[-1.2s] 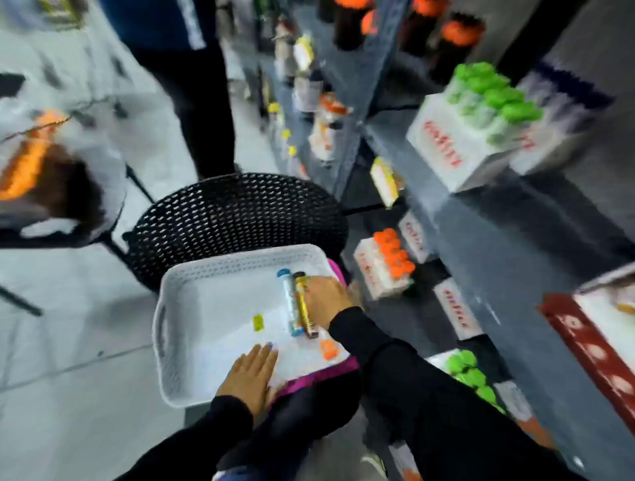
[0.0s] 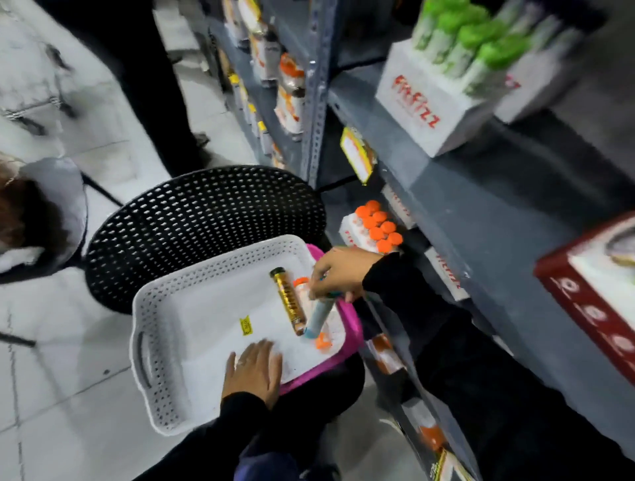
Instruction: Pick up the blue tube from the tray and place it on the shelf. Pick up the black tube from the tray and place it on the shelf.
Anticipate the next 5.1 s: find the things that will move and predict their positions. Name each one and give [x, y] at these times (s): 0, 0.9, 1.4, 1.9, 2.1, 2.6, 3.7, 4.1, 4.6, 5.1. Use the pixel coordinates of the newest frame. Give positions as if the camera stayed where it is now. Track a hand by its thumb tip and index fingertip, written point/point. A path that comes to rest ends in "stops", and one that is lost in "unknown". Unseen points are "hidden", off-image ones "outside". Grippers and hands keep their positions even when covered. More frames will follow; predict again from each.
blue-capped light blue tube: [319, 314] outside outside outside outside outside hidden hidden hidden outside
black-capped gold tube: [289, 300] [289, 300] [289, 300] [289, 300] [289, 300] [289, 300] [291, 302] [279, 315] [368, 351] outside
left hand: [277, 358]/[272, 335] [576, 368]/[547, 295] [557, 344]/[550, 295] [562, 347]/[554, 297] [561, 346]/[553, 296] [563, 347]/[556, 297] [276, 393]/[275, 366] [277, 387]/[274, 380] [302, 366]/[296, 360] [557, 364]/[510, 319]
right hand: [316, 292]/[321, 294] outside outside unknown

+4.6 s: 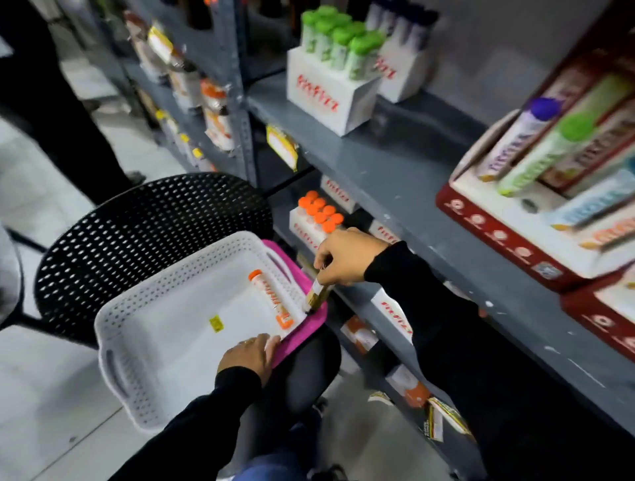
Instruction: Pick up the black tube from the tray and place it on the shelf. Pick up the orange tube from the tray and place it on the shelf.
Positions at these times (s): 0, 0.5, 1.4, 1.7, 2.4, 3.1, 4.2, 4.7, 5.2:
black-capped gold tube: [319, 289] [552, 294] [585, 173] [573, 179] stops
orange-capped white tube: [271, 300] [271, 300] [271, 300] [271, 300] [271, 300] [267, 301] outside outside outside
left hand: [274, 337]/[269, 337] [455, 257]/[424, 242] [464, 261]/[453, 222] [463, 262]/[452, 223] [345, 289]/[330, 270] [264, 357]/[260, 341] [486, 288]/[454, 266] [529, 309]/[521, 266] [532, 310]/[522, 266]
right hand: [323, 277]/[333, 283] [564, 258]/[550, 257] outside/[621, 144] outside/[620, 146] [375, 197]/[369, 188] [255, 293]/[256, 263] outside outside outside

